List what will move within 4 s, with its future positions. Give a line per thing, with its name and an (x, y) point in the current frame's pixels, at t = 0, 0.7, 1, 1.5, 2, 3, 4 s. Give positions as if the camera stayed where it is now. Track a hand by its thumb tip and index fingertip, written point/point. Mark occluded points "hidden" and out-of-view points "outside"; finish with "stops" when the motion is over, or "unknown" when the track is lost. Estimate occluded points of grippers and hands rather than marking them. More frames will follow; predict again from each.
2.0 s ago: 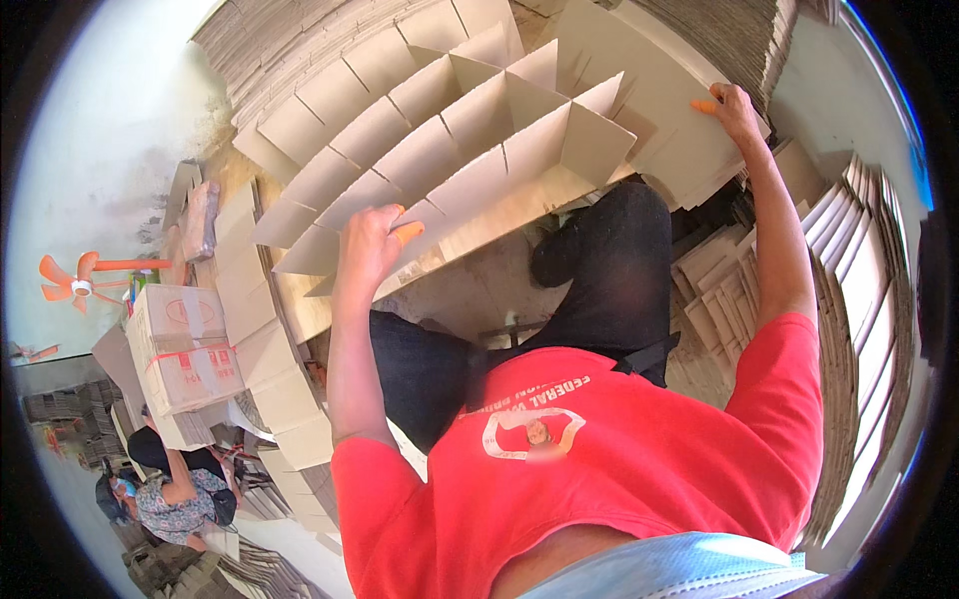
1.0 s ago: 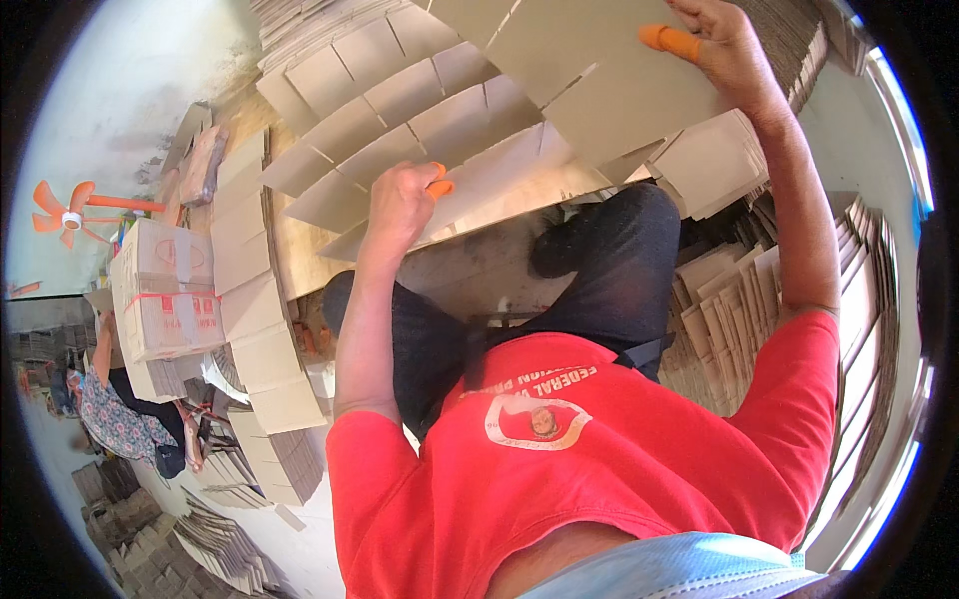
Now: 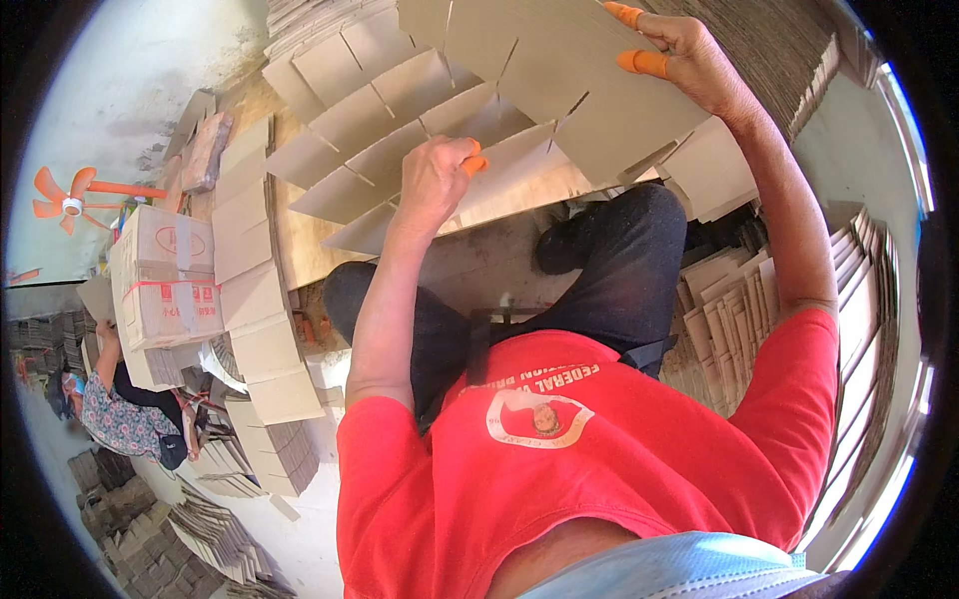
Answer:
cardboard partition grid: (447, 135) (443, 127) (447, 121) (453, 128) (486, 117) (443, 140) (407, 152)
short slotted cardboard strip: (551, 75) (521, 81) (512, 77) (505, 88) (519, 103) stops
short slotted cardboard strip: hidden hidden hidden (699, 99) (699, 99) (592, 59) (465, 93)
left hand: (481, 163)/(474, 157) (484, 163)/(479, 154) (483, 160)/(476, 152) (483, 165)/(474, 162) (481, 182)/(458, 161) (449, 190)/(433, 178) (450, 182)/(441, 176)
right hand: (631, 62)/(618, 22) (583, 96)/(552, 51) (583, 110)/(537, 48) (589, 149)/(544, 85) (707, 97)/(723, 81) (674, 62)/outside (555, 91)/(533, 29)

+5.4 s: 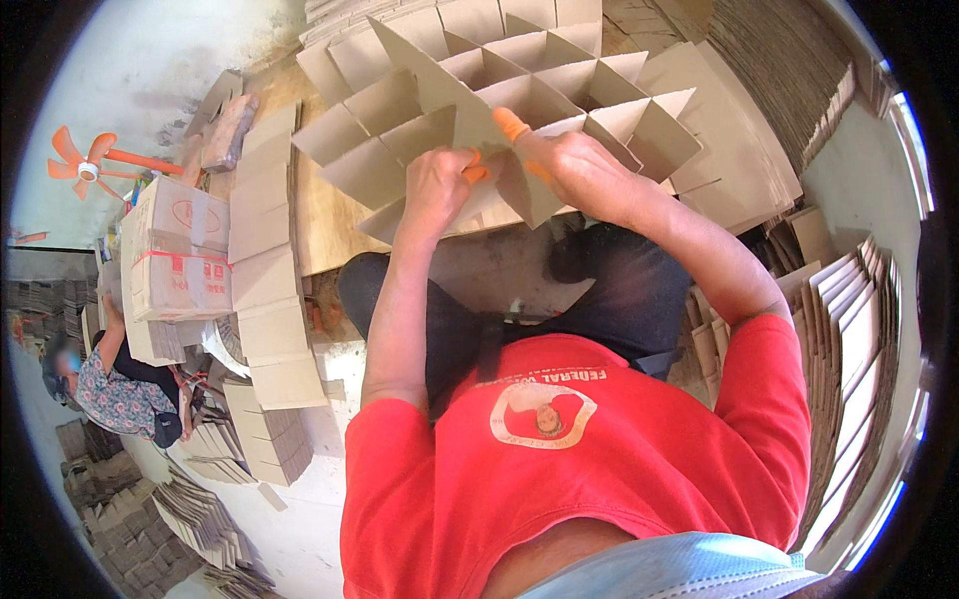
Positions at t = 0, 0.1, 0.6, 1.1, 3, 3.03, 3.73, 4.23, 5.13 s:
cardboard partition grid: (487, 120) (485, 119) (500, 123) (519, 133) (401, 180) (401, 180) (445, 146) (454, 142) (466, 134)
short slotted cardboard strip: (462, 112) (460, 110) (477, 143) (477, 143) hidden hidden hidden hidden hidden
short slotted cardboard strip: (722, 135) (722, 135) (722, 135) (710, 140) (379, 169) (382, 166) (392, 159) (382, 170) (380, 164)
left hand: (481, 173)/(474, 163) (480, 174)/(474, 166) (480, 184)/(464, 175) (460, 192)/(444, 172) (393, 209)/(389, 204) stops
right hand: (547, 162)/(509, 110) (550, 166)/(512, 115) (621, 114)/(616, 96) (729, 159)/(751, 141) (434, 88)/(394, 55) (436, 92)/(399, 59) (412, 132)/(389, 101) (401, 139)/(388, 114) (424, 133)/(393, 112)

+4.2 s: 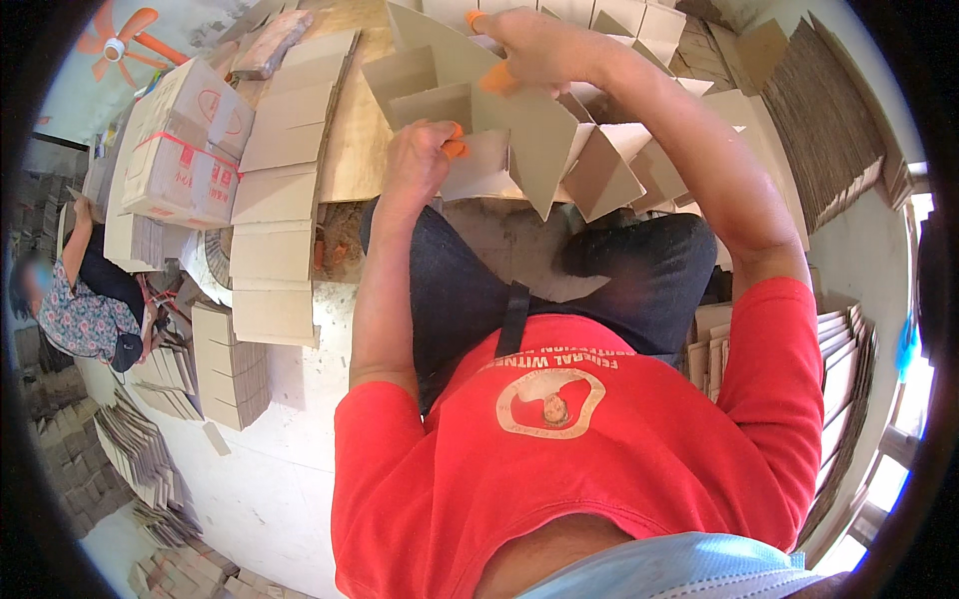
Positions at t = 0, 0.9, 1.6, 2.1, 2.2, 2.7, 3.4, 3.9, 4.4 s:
cardboard partition grid: (539, 105) (553, 101) (555, 101) (559, 101) (556, 102) (547, 101) (540, 107) (540, 104) (555, 85)
short slotted cardboard strip: (502, 97) (504, 90) (498, 90) (506, 84) (507, 82) (497, 98) (487, 119) (484, 133) (481, 82)
left hand: (457, 147)/(457, 137) (459, 146)/(457, 136) (455, 140)/(456, 140) (486, 149)/(495, 143) (484, 142)/(493, 134) (487, 148)/(507, 141) (488, 160)/(489, 151) (416, 166)/(408, 165) (512, 160)/(512, 83)
right hand: (506, 80)/(498, 54) (530, 84)/(506, 53) (537, 106)/(518, 81) (534, 122)/(522, 89) (535, 120)/(529, 87) (526, 182)/(536, 173) (535, 212)/(545, 203) (542, 223)/(548, 214) (589, 51)/(610, 21)

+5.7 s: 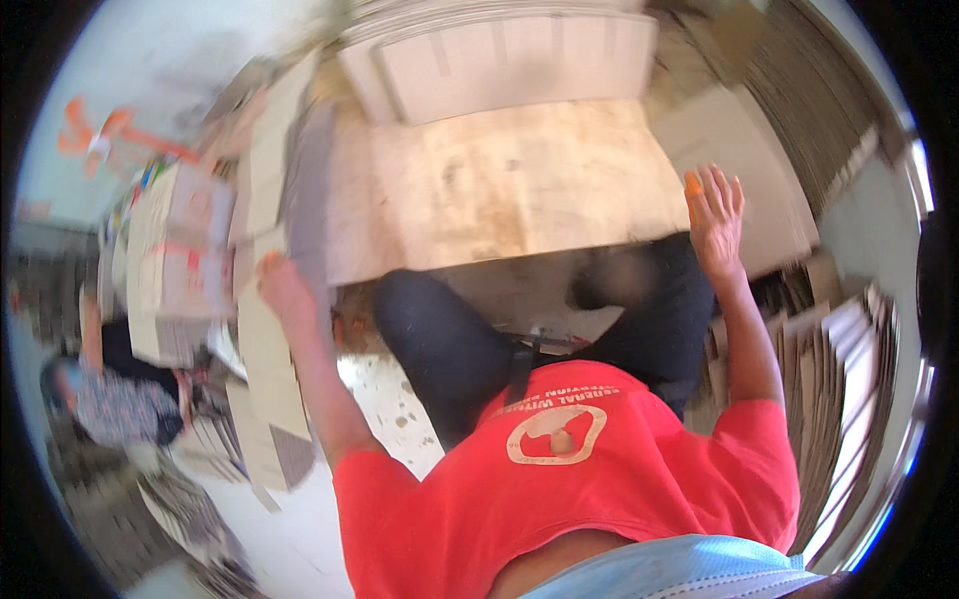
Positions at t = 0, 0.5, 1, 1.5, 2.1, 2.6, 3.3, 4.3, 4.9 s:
cardboard partition grid: (292, 217) (291, 234) stops
short slotted cardboard strip: (742, 172) (742, 172) (749, 176) (785, 109) (734, 45) (723, 49) (700, 48) (689, 38) (696, 39)
long slotted cardboard strip: (517, 67) (517, 67) (517, 67) (517, 67) (518, 64) (529, 94) (540, 95) (585, 154) (588, 154)
long slotted cardboard strip: hidden hidden hidden hidden hidden (540, 39) (540, 39) (507, 65) (512, 52)
left hand: (292, 264)/(284, 260) (363, 225)/(338, 227) (453, 163)/(434, 155) (533, 66)/(518, 47) (554, 24)/(554, 15) (581, 64)/(585, 64) (623, 86)/(627, 86) (556, 36)/(557, 13) (569, 27)/(565, 21)
right hand: (696, 198)/(694, 176) (759, 208)/(782, 190) (757, 205)/(778, 191) (802, 157)/(807, 150) (751, 94)/(765, 73) (728, 78)/(745, 53) (687, 100)/(701, 52) (692, 130)/(705, 75) (696, 125)/(714, 74)

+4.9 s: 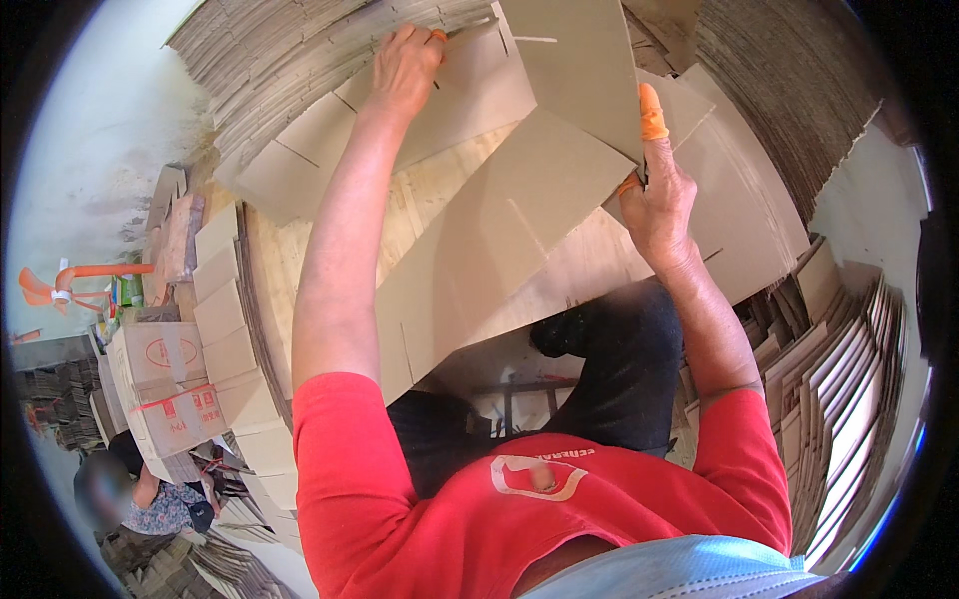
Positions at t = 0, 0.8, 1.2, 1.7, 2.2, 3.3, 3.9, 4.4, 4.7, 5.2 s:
short slotted cardboard strip: (581, 72) (565, 79) (570, 64) (566, 69) (562, 85) (531, 113) (531, 115) (522, 122) (526, 149) (519, 157)
long slotted cardboard strip: (491, 232) (494, 259) (510, 266) (527, 254) (519, 272) (510, 360) (513, 360) (510, 362) (502, 358) (492, 356)
long slotted cardboard strip: (382, 112) (405, 160) (478, 216) (482, 209) (471, 222) (476, 254) (476, 253) (474, 254) (476, 248) (474, 239)
long slotted cardboard strip: hidden (360, 129) (360, 129) (383, 119) (392, 130) (344, 196) (350, 188) (365, 184) (370, 192) (380, 204)
left hand: (442, 55)/(436, 48) (516, 135)/(516, 129) (451, 72)/(412, 46) (432, 62)/(433, 44) (441, 65)/(451, 55) (397, 112)/(401, 97) (404, 117)/(412, 102) (403, 123)/(409, 109) (419, 141)/(426, 132) (424, 154)/(425, 142)
right hand: (628, 164)/(643, 88) (607, 190)/(621, 118) (623, 212)/(630, 139) (626, 212)/(627, 137) (624, 230)/(619, 157) (639, 261)/(625, 190) (638, 261)/(626, 190) (629, 262)/(619, 193) (635, 263)/(602, 186) (628, 248)/(595, 170)

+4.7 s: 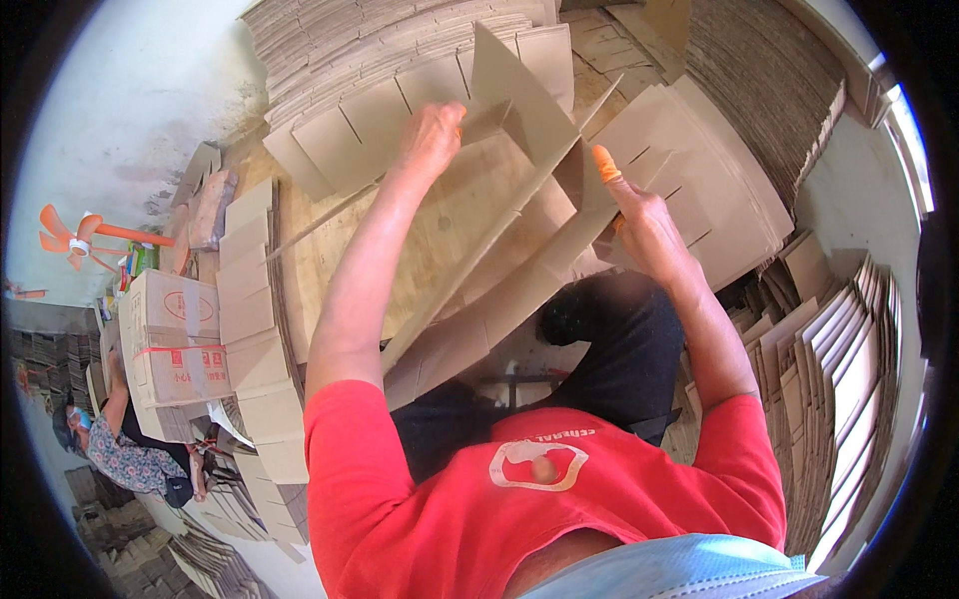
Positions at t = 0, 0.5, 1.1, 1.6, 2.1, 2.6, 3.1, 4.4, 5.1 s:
short slotted cardboard strip: (539, 120) (534, 125) (554, 140) (571, 154) stops
long slotted cardboard strip: (517, 288) (509, 282) (501, 264) (510, 244) (510, 244) (475, 260) (471, 266) (459, 268) (459, 268)
long slotted cardboard strip: (491, 232) (489, 226) (468, 230) (454, 192) stops
long slotted cardboard strip: (405, 168) (410, 184) (426, 172) (430, 154) (410, 165) (410, 165) (410, 165) (391, 176) (386, 177)
short slotted cardboard strip: (704, 183) (704, 183) (704, 183) (697, 189) (717, 151) (612, 165) (574, 173) (518, 181) (506, 185)
left hand: (451, 126)/(458, 119) (453, 139)/(455, 130) (479, 160)/(431, 161) (406, 209)/(398, 209) (444, 261)/(420, 247) (448, 265)/(433, 251) (448, 265)/(436, 253) (393, 149)/(385, 144) (388, 165)/(390, 154)
right hand: (630, 223)/(599, 156) (623, 211)/(593, 143) (617, 197)/(592, 150) (716, 205)/(744, 174) (753, 157)/(771, 146) (648, 116)/(636, 46) (612, 124)/(590, 62) (568, 211)/(522, 152) (564, 215)/(513, 163)

